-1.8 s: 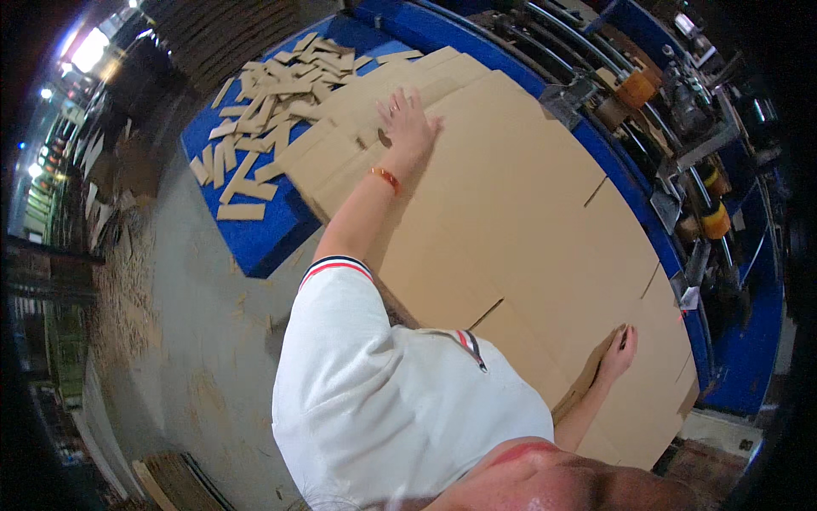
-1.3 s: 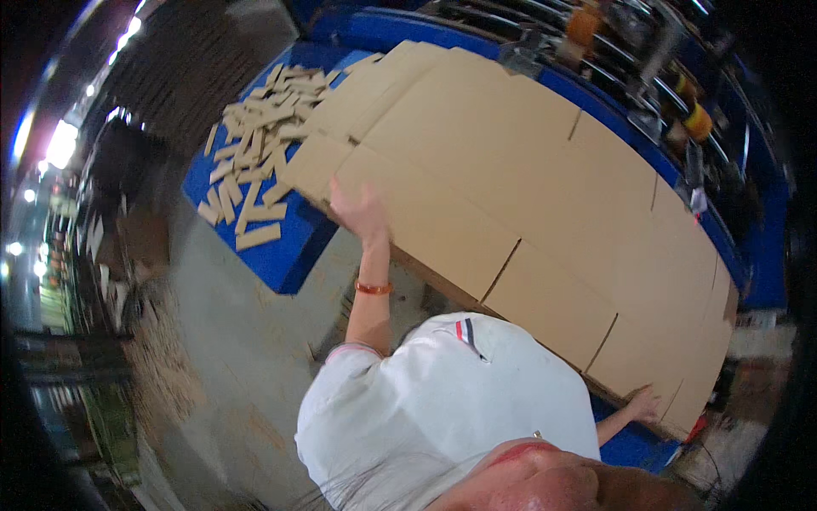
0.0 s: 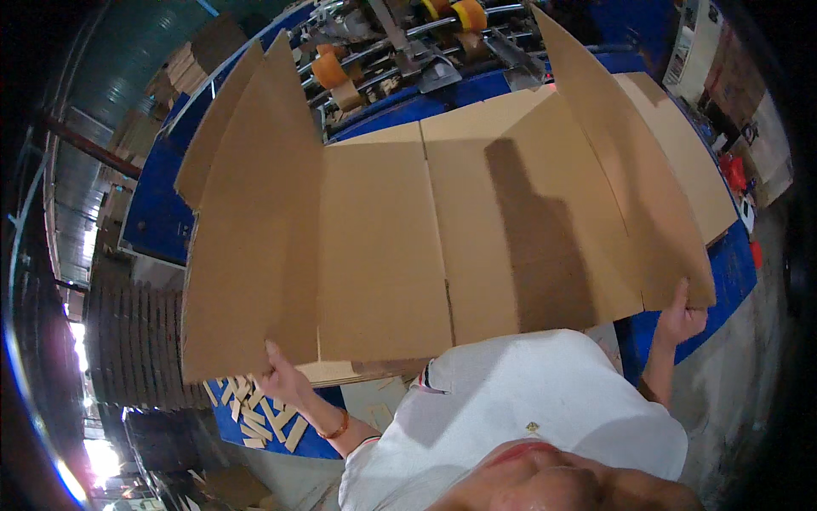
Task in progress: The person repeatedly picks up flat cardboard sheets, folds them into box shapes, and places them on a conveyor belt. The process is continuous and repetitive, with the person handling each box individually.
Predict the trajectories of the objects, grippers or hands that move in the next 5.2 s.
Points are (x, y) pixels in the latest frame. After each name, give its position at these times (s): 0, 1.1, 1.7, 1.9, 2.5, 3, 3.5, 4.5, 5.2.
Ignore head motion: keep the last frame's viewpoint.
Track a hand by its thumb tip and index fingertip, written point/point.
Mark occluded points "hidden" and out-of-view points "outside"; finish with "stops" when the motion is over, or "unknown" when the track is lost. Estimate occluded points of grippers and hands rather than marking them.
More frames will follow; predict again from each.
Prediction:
brown printed cardboard box blank: (440, 236) (464, 175) (454, 157) (448, 137) (420, 151) (394, 121) (387, 99) (387, 99) hidden
brown printed cardboard box blank: (683, 160) (683, 160) (683, 160) (683, 160) (683, 160) (683, 160) (415, 242) (460, 232) (469, 195)
left hand: (265, 341)/(259, 338) (414, 288)/(436, 256) (402, 238)/(417, 211) (396, 224)/(407, 198) (398, 210)/(403, 184) (392, 178)/(369, 162) (295, 353)/(290, 355) (257, 317)/(249, 315) (408, 308)/(431, 281)
right hand: (680, 281)/(686, 270) (540, 262)/(531, 231) (521, 213)/(517, 179) (515, 193)/(507, 165) (532, 166)/(525, 144) (510, 120)/(523, 91) (522, 138)/(533, 113) (697, 270)/(703, 264) (553, 273)/(538, 260)

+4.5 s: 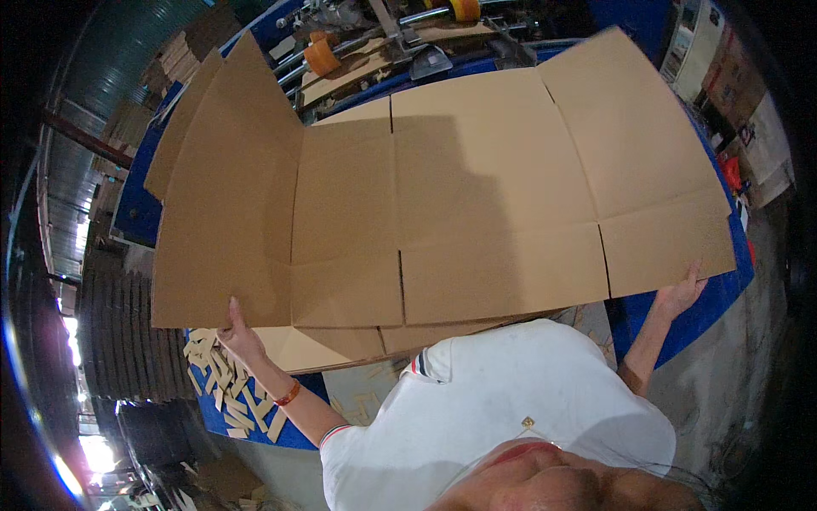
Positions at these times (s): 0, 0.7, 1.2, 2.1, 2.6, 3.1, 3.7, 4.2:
brown printed cardboard box blank: (440, 204) (450, 162) (443, 164) (396, 108) (365, 73) stops
brown printed cardboard box blank: (357, 345) (357, 345) (357, 345) (357, 345) (389, 220) (368, 232) (428, 223) (440, 208)
left hand: (233, 299)/(227, 298) (390, 291)/(414, 262) (392, 259)/(410, 225) (387, 173)/(381, 149) (246, 290)/(236, 299) (209, 284)/(198, 292) (256, 355)/(223, 352) (241, 294)/(234, 291)
right hand: (698, 259)/(703, 253) (544, 256)/(528, 241) (537, 223)/(519, 203) (505, 132)/(496, 106) (513, 101)/(512, 86) (556, 151)/(554, 136) (693, 246)/(689, 247) (700, 248)/(703, 237)

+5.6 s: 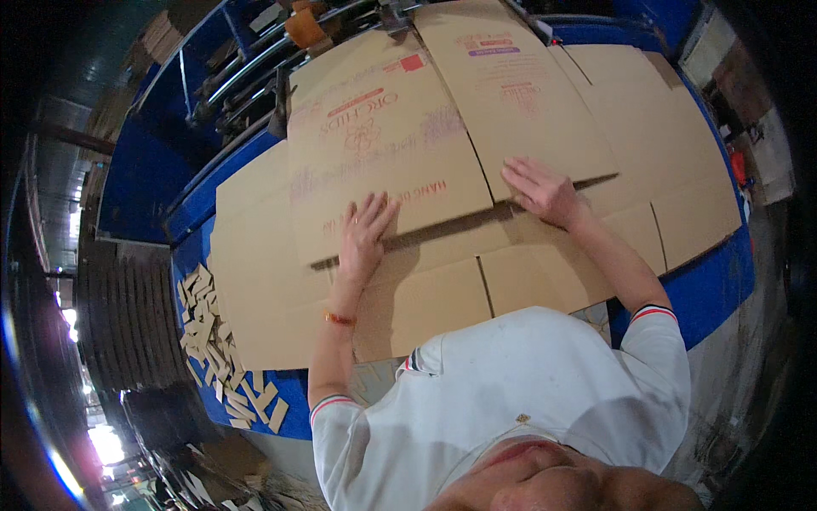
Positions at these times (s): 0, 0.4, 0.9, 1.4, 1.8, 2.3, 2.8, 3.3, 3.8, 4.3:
brown printed cardboard box blank: (440, 128) (385, 68) (333, 64) (333, 64) (333, 64) hidden hidden hidden hidden hidden
brown printed cardboard box blank: (485, 262) (485, 262) (391, 212) (371, 243) (400, 219) (404, 221) (441, 172) (407, 104) (365, 48) (365, 48)
brown printed cardboard box blank: hidden hidden hidden hidden hidden (429, 319) (429, 319) (429, 319) (399, 213) (391, 218)
left hand: (372, 234)/(393, 201) (344, 164)/(338, 137) (234, 289)/(227, 306) (163, 345)/(171, 327) (253, 351)/(226, 343) (270, 299)/(268, 296) (387, 291)/(407, 266) (361, 185)/(375, 155) (237, 277)/(222, 286) (208, 281)/(206, 294)
right hand: (519, 197)/(508, 171) (516, 92)/(522, 67) (597, 150)/(598, 137) (638, 202)/(648, 191) (685, 243)/(688, 247) (632, 243)/(642, 228) (532, 261)/(523, 233) (493, 142)/(485, 120) (572, 169)/(570, 152) (590, 173)/(589, 157)

